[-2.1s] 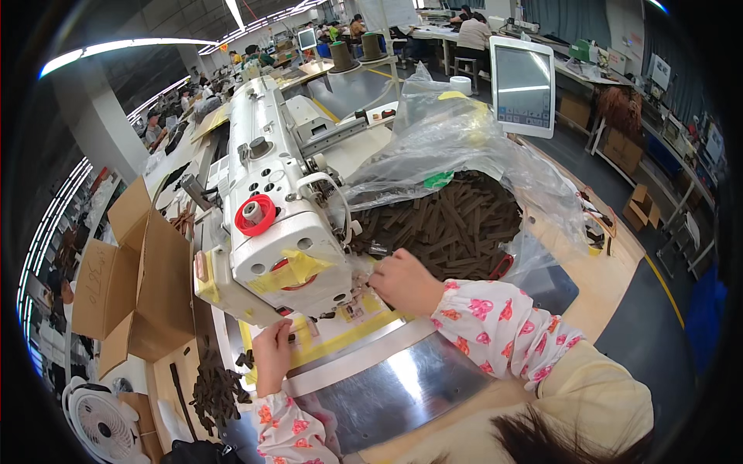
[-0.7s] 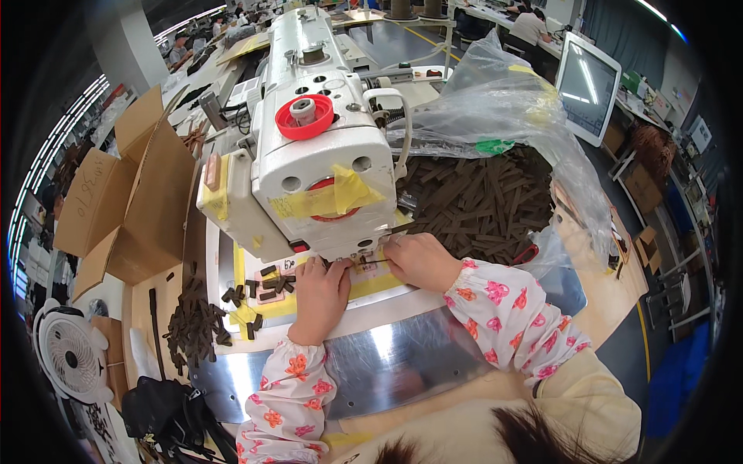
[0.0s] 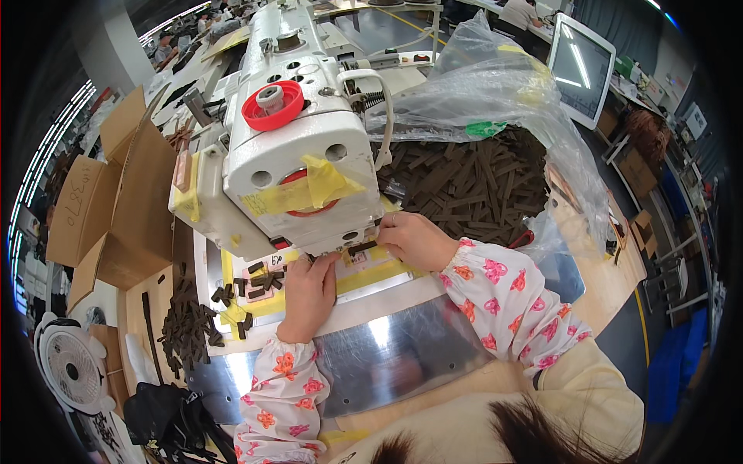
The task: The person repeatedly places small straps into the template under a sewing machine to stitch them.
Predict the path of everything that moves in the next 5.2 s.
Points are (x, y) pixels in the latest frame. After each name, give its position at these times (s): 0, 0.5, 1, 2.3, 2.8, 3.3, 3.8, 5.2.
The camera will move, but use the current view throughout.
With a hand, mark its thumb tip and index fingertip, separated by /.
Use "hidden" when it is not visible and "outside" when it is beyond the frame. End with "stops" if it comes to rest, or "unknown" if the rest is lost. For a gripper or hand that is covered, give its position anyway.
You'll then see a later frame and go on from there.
small dark brown strap: (362, 247) (362, 249) (359, 250) (352, 247) (350, 250) (349, 247) (347, 251) (336, 265)
left hand: (330, 268)/(336, 258) (329, 271)/(338, 258) (333, 273)/(349, 255) (330, 267)/(340, 250) (324, 274)/(337, 254) (324, 272)/(336, 254) (320, 271)/(323, 256) (331, 283)/(341, 332)
right hand: (385, 248)/(383, 245) (385, 250)/(383, 249) (370, 250)/(364, 246) (371, 255)/(361, 251) (373, 255)/(360, 252) (373, 255)/(361, 253) (368, 259)/(358, 254) (353, 296)/(346, 273)

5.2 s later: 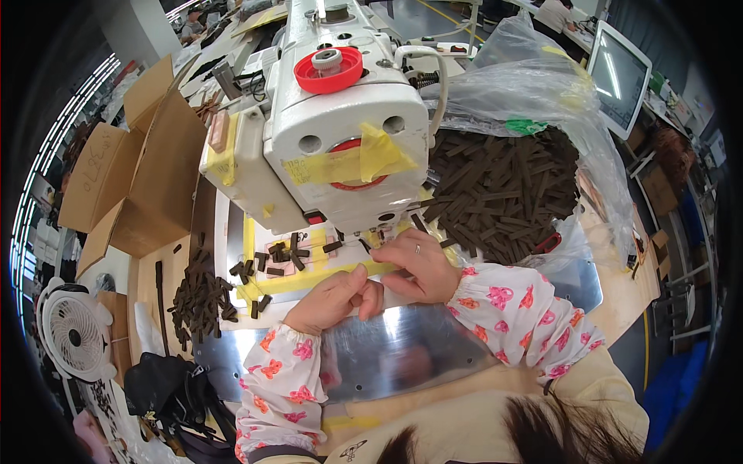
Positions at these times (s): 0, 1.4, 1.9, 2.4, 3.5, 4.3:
small dark brown strap: (365, 245) (365, 245) (361, 246) hidden (342, 238) (347, 241)
small dark brown strap: hidden hidden hidden (418, 200) (387, 235) (393, 232)
left hand: (360, 264)/(364, 316) (373, 276)/(366, 304) (373, 249)/(361, 235) (359, 249)/(358, 244) (352, 254)/(364, 235) (353, 257)/(368, 247)
right hand: (380, 279)/(376, 255) (408, 250)/(408, 248) (428, 212)/(425, 208) (433, 205)/(433, 204) (404, 241)/(408, 231) (417, 232)/(418, 230)

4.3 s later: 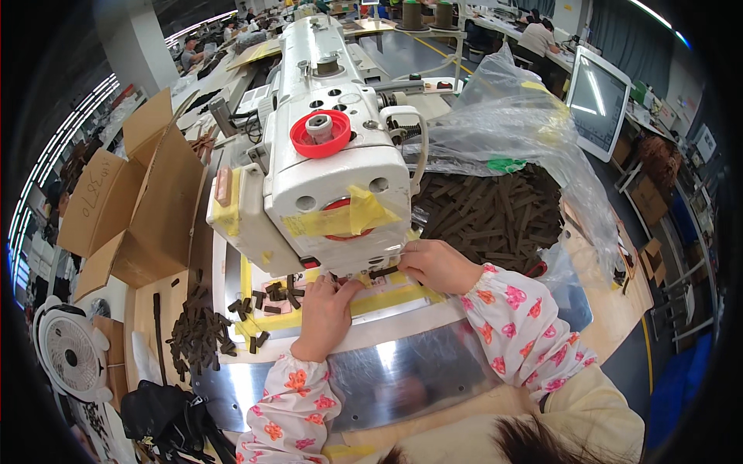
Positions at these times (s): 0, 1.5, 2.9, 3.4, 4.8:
left hand: (346, 296)/(360, 286) (357, 291)/(373, 277) (346, 293)/(361, 273) (345, 296)/(360, 278) (360, 293)/(364, 283)
right hand: (406, 271)/(407, 269) (390, 273)/(385, 268) (391, 278)/(382, 272) (391, 279)/(383, 275) (397, 272)/(394, 268)

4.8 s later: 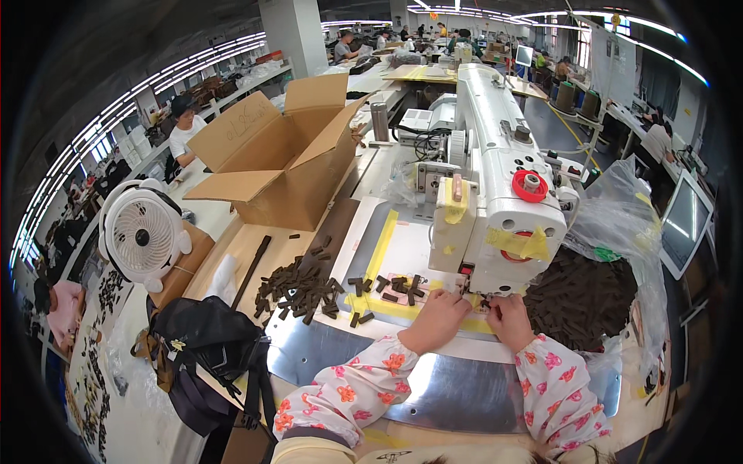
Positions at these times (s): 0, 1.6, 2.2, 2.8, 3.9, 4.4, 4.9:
small dark brown strap: (485, 303) (466, 301) (466, 301) (466, 301) hidden hidden hidden
small dark brown strap: hidden hidden hidden hidden (504, 299) (483, 310) (489, 308)
left hand: (459, 316)/(467, 309) (155, 275)/(143, 278) (152, 266)/(138, 269) (433, 326)/(443, 313) (455, 307)/(454, 298) (454, 304)/(456, 301) (449, 309)/(462, 304)
right hand: (493, 312)/(492, 307) (473, 343)/(471, 337) (466, 345)/(465, 339) (460, 337)/(462, 334) (523, 307)/(525, 304) (498, 315)/(497, 313) (506, 309)/(505, 304)

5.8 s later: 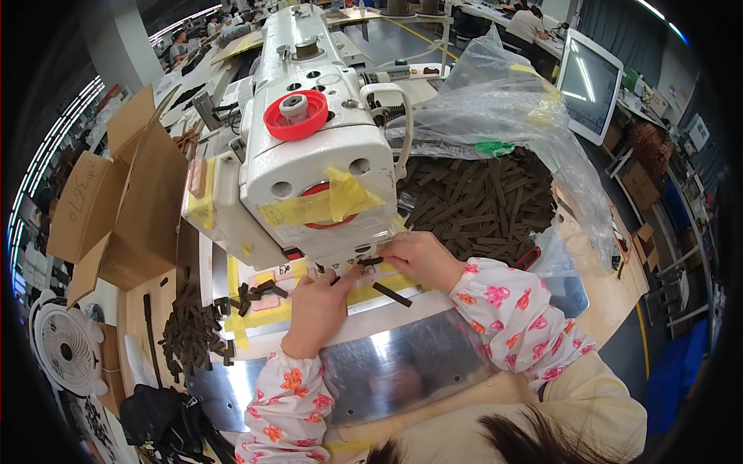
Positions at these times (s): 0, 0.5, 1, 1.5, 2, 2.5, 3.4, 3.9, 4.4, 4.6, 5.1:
small dark brown strap: (371, 261) (360, 264) (359, 265) (356, 262) (357, 259) (359, 263) (355, 263) (353, 263) (338, 270) hidden hidden
small dark brown strap: (392, 295) (392, 295) (392, 295) (392, 295) (392, 295) (392, 295) (392, 295) (392, 295) (384, 305) (382, 308) (371, 275)
left hand: (342, 288)/(356, 271) (336, 282)/(343, 271) (339, 282)/(346, 272) (339, 285)/(355, 266) (334, 283)/(348, 265) (338, 284)/(349, 269) (337, 279)/(342, 269) (311, 278)/(313, 276) (336, 279)/(329, 266) (345, 277)/(339, 271) (338, 281)/(340, 271)
right hand: (387, 262)/(382, 256) (378, 268)/(373, 266) (377, 271)/(369, 267) (375, 271)/(370, 265) (378, 267)/(372, 262) (377, 270)/(373, 266) (370, 268)/(366, 263) (367, 268)/(370, 262) (395, 305)/(399, 297) (400, 302)/(397, 298) (393, 280)/(394, 276)

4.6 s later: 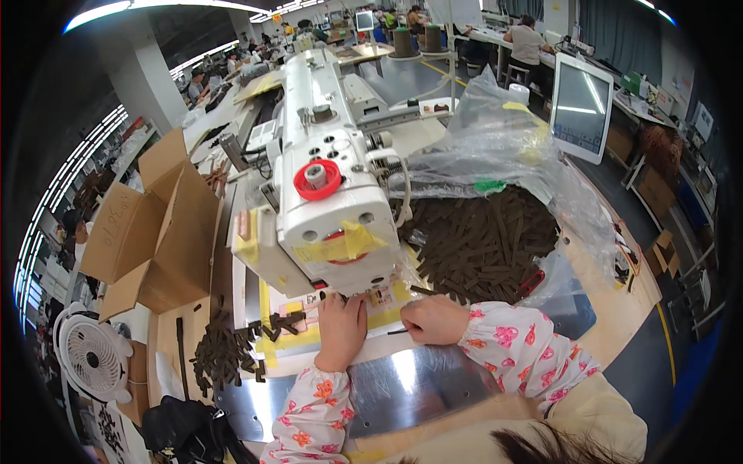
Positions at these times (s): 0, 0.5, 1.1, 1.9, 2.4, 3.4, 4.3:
small dark brown strap: (399, 332) (390, 303) (387, 291) (379, 292) (377, 294) (389, 285) (385, 286)
left hand: (367, 305)/(361, 299) (361, 309)/(362, 300) (355, 313)/(363, 302) (358, 308)/(366, 300) (360, 313)/(371, 300) stops
right hand: (415, 326)/(413, 323) (409, 307)/(410, 303) (405, 290)/(404, 289) (395, 296)/(390, 293) (396, 298)/(387, 294) (411, 290)/(400, 290) (407, 289)/(396, 287)

